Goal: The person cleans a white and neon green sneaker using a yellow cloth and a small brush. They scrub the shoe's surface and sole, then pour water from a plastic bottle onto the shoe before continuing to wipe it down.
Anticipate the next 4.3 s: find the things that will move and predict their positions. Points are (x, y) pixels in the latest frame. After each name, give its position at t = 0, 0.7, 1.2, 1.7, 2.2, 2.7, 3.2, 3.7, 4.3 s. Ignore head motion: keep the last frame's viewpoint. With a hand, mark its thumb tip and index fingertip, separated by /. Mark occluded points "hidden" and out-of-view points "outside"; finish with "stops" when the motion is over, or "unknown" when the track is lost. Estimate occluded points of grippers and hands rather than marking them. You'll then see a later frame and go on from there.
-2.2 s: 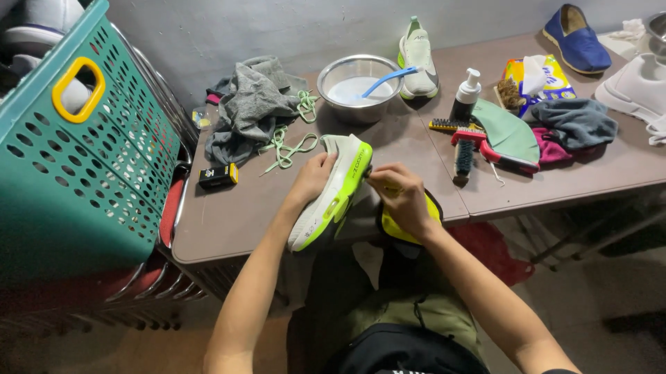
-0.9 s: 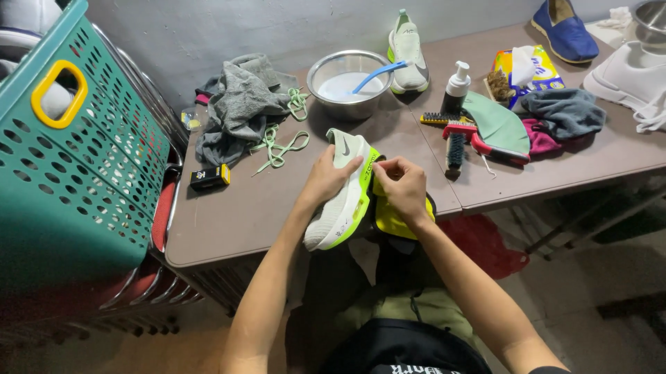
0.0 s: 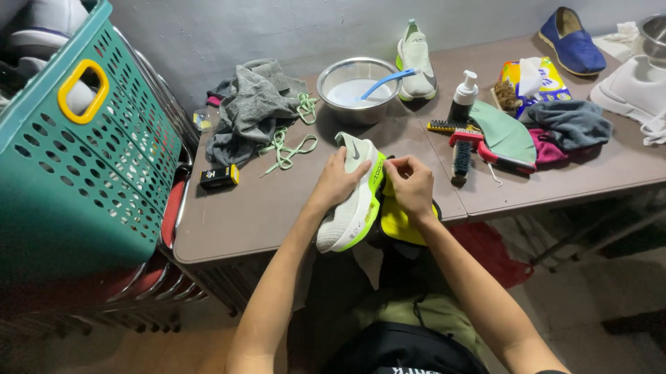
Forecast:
white and neon green sneaker: (352, 194) (350, 194) (353, 194) (350, 193) (347, 182) stops
yellow and gray cloth: (404, 218) (404, 219) (405, 218) (398, 233) (391, 234) (383, 236) (377, 240) (371, 245) (364, 249)
left hand: (375, 161)/(348, 154) (372, 158)/(343, 151) (376, 160)/(347, 152) (374, 157)/(357, 156) (365, 149)/(344, 147) stops
right hand: (382, 163)/(386, 163) (374, 177)/(381, 174) (383, 162)/(387, 161) (367, 191)/(367, 189) (362, 208)/(358, 202) (360, 204)/(355, 197) (364, 202)/(357, 204) (358, 216)/(351, 218) (354, 217)/(342, 221)

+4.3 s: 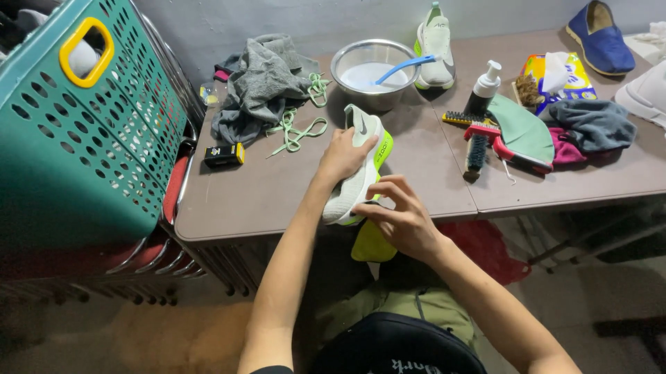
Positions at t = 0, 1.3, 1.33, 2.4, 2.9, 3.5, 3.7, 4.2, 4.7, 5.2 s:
white and neon green sneaker: (358, 167) (360, 168) (360, 168) (359, 168) (361, 170) (338, 185) stops
yellow and gray cloth: (374, 239) (456, 146) (455, 146) (435, 175) (433, 175) (409, 174) (408, 166) (410, 165) (415, 165) (424, 156)
clear plastic bottle with blue cap: (209, 95) (209, 95) (209, 95) (209, 95) (209, 95) (209, 95) (209, 95) (209, 95) (246, 77) (239, 38)
gray towel: (264, 80) (264, 80) (264, 80) (264, 80) (264, 80) (264, 80) (256, 64) (281, 80) stops
left hand: (381, 136)/(356, 130) (380, 137)/(357, 131) (381, 137)/(357, 131) (382, 137)/(357, 132) (385, 138)/(360, 131) (316, 88)/(308, 100) (267, 88)/(219, 79) (241, 107)/(226, 71) (227, 118)/(226, 92) (235, 99)/(219, 68)
right hand: (365, 205)/(352, 209) (408, 167)/(416, 161) (408, 170)/(412, 164) (381, 202)/(376, 195) (382, 194)/(380, 190) (408, 150)/(413, 145) (411, 137)/(414, 128) (415, 138)/(415, 129) (423, 138)/(425, 127) (431, 102)/(433, 103)

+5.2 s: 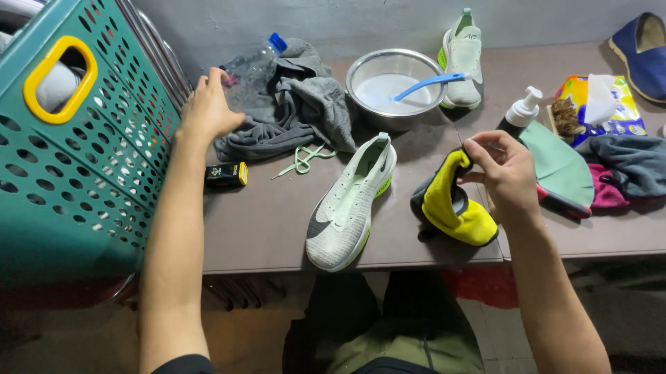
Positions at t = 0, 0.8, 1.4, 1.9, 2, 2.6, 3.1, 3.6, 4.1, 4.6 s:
yellow and gray cloth: (454, 203) (453, 224) (467, 236) (449, 231) (447, 230) (458, 224) (450, 226) (461, 222) (467, 215) (456, 223)
clear plastic bottle with blue cap: (248, 75) (382, 191) (445, 239) (459, 246) (457, 242) (428, 215) (449, 211) (437, 208) (310, 190) (257, 207)
left hand: (242, 118)/(226, 83) (332, 192)/(338, 144) (350, 205)/(380, 156) (386, 165)/(422, 144) (387, 164)/(423, 143) (357, 205)/(388, 154) (387, 172)/(427, 141) (368, 199)/(399, 151) (297, 219)/(280, 161) (265, 220)/(236, 171)
right hand: (467, 143)/(468, 143) (472, 179)/(461, 189) (494, 194)/(499, 183) (480, 192)/(499, 184) (477, 194)/(495, 186) (503, 182)/(517, 179) (493, 190)/(506, 191) (511, 184)/(524, 180) (525, 187)/(543, 178) (503, 190)/(508, 175)

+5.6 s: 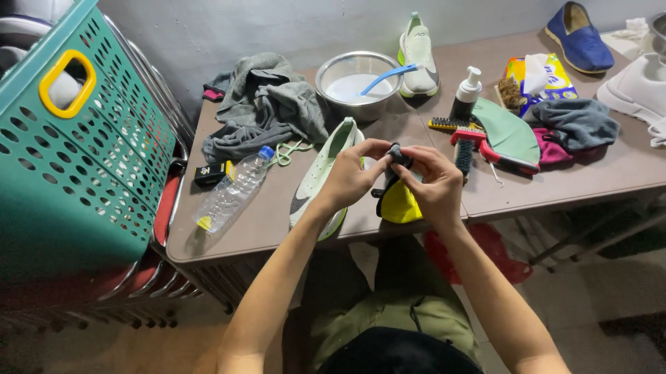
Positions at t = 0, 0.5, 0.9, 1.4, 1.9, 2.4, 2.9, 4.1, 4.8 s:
white and neon green sneaker: (326, 175) (329, 182) (332, 175) (341, 177) stops
left hand: (392, 161)/(396, 146) (362, 162)/(346, 129) (344, 156)/(341, 141) (348, 151)/(346, 136) (354, 154)/(346, 137) stops
right hand: (392, 168)/(401, 149) (406, 154)/(410, 153) (377, 192)/(378, 162) (352, 198)/(349, 192) (348, 203)/(343, 202) (365, 193)/(364, 182) (360, 212)/(359, 204) (352, 216)/(349, 211) (356, 215)/(351, 210)

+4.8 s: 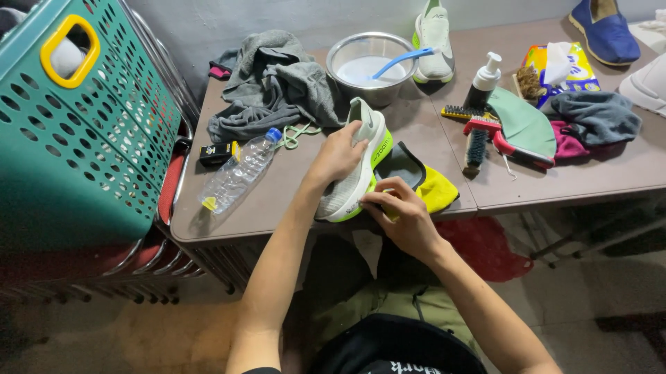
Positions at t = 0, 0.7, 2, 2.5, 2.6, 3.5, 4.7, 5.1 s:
right hand: (365, 203)/(361, 197) (359, 212)/(355, 205) (365, 217)/(364, 213) (378, 210)/(378, 203) (372, 212)/(372, 206) (376, 202)/(376, 195) (373, 181)/(371, 177) (372, 188)/(368, 184)

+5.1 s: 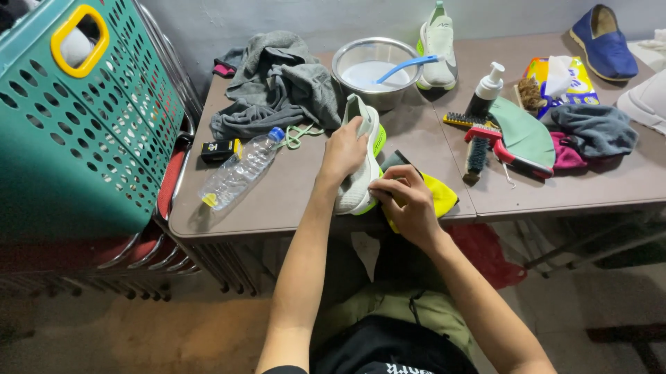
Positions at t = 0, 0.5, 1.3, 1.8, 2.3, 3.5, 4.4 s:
yellow and gray cloth: (423, 190) (422, 192) (423, 193) (422, 193) (417, 198) (406, 213) (405, 212)
right hand: (374, 189)/(371, 185) (377, 197)/(374, 191) (382, 183)/(380, 178) (379, 185)/(379, 178) (383, 175)/(386, 162) (379, 173)/(385, 174) (371, 177)/(373, 169)

